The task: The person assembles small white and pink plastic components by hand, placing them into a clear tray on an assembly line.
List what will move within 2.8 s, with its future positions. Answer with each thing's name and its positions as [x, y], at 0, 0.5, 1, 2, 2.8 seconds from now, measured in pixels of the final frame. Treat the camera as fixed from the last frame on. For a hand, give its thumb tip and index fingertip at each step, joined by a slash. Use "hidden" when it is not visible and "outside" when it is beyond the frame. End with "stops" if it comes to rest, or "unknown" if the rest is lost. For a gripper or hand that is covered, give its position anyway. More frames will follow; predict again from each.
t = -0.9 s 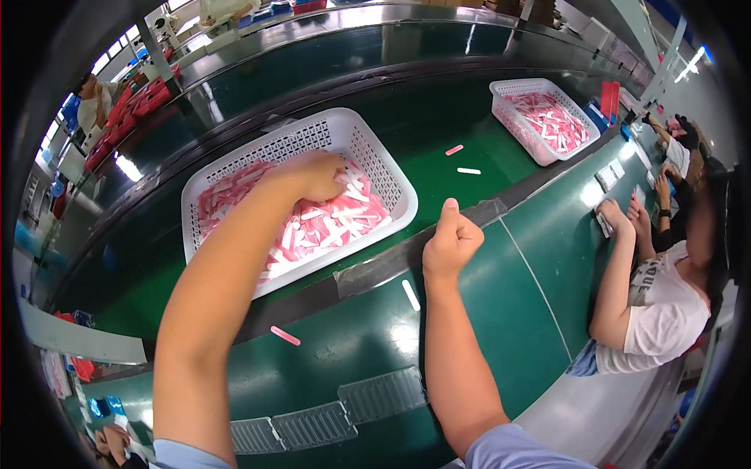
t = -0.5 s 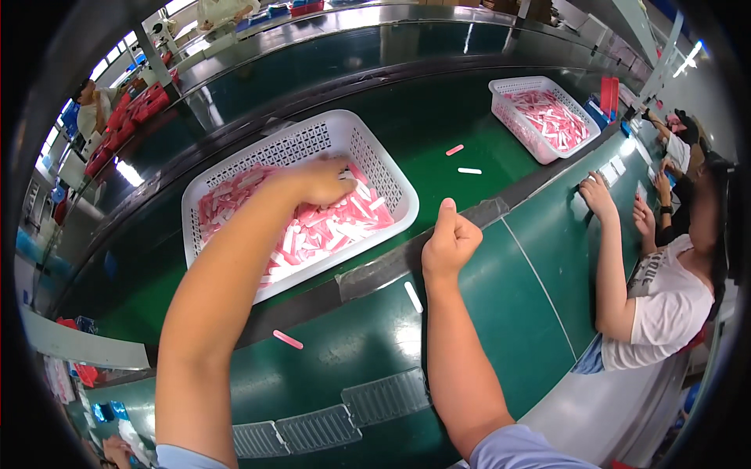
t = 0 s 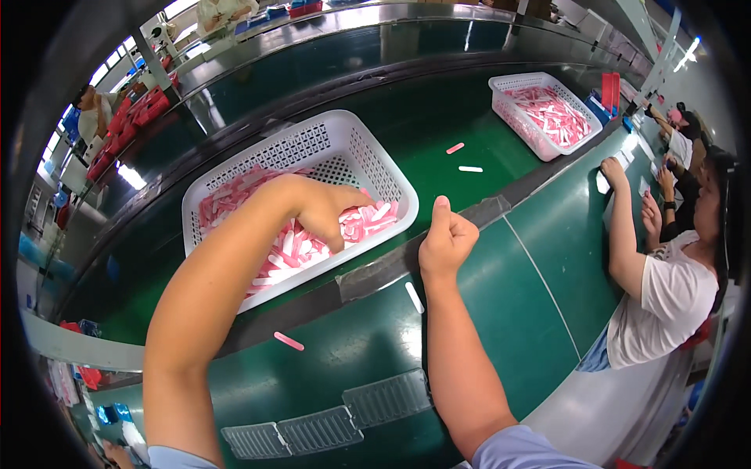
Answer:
handful of pink and white plastic strips: [361, 216] [375, 214] [362, 213] [338, 183] [299, 177]
left hand: [337, 248]/[368, 208] [349, 237]/[374, 201] [341, 221]/[362, 198] [342, 203]/[339, 180] [301, 183]/[306, 179]
right hand: [442, 195]/[440, 241] [442, 196]/[438, 241] [437, 196]/[437, 241] [430, 196]/[434, 241] [425, 197]/[431, 238]

